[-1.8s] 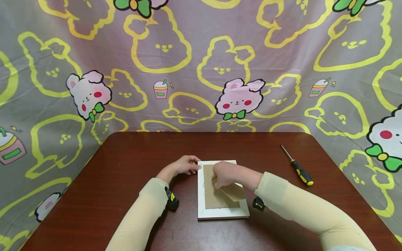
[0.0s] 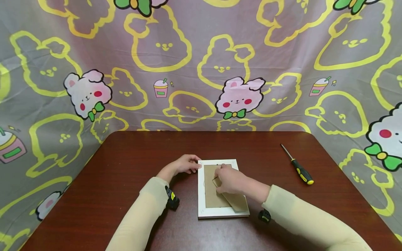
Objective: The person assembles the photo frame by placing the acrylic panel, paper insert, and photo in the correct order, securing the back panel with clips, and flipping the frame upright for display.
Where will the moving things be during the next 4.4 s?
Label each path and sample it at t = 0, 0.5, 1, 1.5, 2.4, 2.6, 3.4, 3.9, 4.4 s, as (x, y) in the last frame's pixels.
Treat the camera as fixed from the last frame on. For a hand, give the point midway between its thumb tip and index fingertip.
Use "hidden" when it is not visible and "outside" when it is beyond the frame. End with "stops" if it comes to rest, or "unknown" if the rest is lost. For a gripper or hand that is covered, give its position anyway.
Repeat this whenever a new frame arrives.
right hand: (217, 186) (216, 186) (215, 186) (215, 186) (217, 180) (224, 171) (281, 155) (296, 164) (297, 169)

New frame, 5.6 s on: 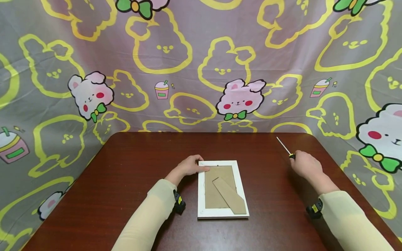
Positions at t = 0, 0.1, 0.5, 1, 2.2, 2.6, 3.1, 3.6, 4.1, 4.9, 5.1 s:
black and yellow screwdriver: (295, 159) (293, 157) (283, 157) (275, 172) (275, 201) (274, 206) (270, 207) (269, 207) (269, 203) (267, 199) (266, 197)
right hand: (295, 161) (293, 160) (279, 153) (267, 165) (261, 198) (262, 202) (256, 201) (255, 202) (255, 200) (253, 197) (253, 196)

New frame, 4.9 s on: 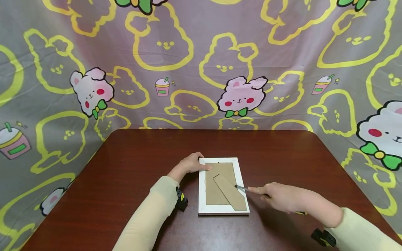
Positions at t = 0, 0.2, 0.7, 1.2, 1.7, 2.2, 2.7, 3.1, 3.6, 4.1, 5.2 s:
black and yellow screwdriver: (268, 197) (267, 195) (268, 194) (264, 176) (260, 170) (254, 166) (251, 169) (248, 171) (248, 172) (248, 174) (249, 175)
right hand: (254, 195) (254, 194) (254, 194) (251, 173) (247, 167) (243, 164) (239, 166) (236, 170) (237, 171) stops

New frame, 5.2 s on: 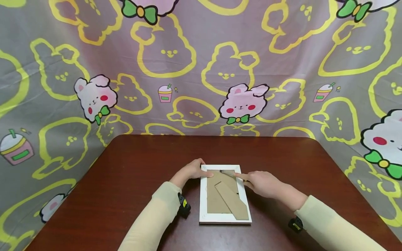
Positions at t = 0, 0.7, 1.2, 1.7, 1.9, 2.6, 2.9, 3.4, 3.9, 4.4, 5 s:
black and yellow screwdriver: (251, 182) (255, 182) (250, 185) (242, 196) (242, 199) (242, 198) (242, 199) (243, 199) (245, 199) (253, 200) (263, 206)
right hand: (240, 179) (243, 178) (237, 185) (230, 197) (230, 200) (231, 200) (232, 200) (233, 202) (234, 200) (240, 201) (250, 207)

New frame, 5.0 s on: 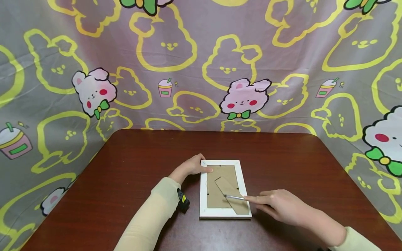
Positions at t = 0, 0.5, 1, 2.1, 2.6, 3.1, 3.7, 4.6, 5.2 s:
black and yellow screwdriver: (263, 202) (266, 213) (263, 212) (260, 209) (260, 209) (260, 205) (259, 195) (271, 173) (285, 174)
right hand: (251, 204) (254, 214) (251, 214) (250, 211) (251, 209) (249, 209) (248, 197) (261, 171) (279, 169)

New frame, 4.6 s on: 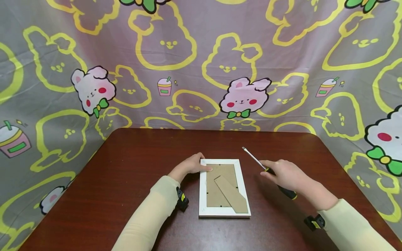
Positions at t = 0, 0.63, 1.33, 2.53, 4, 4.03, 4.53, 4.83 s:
black and yellow screwdriver: (271, 172) (284, 174) stops
right hand: (261, 170) (278, 168) (278, 168) (277, 168) (234, 165) stops

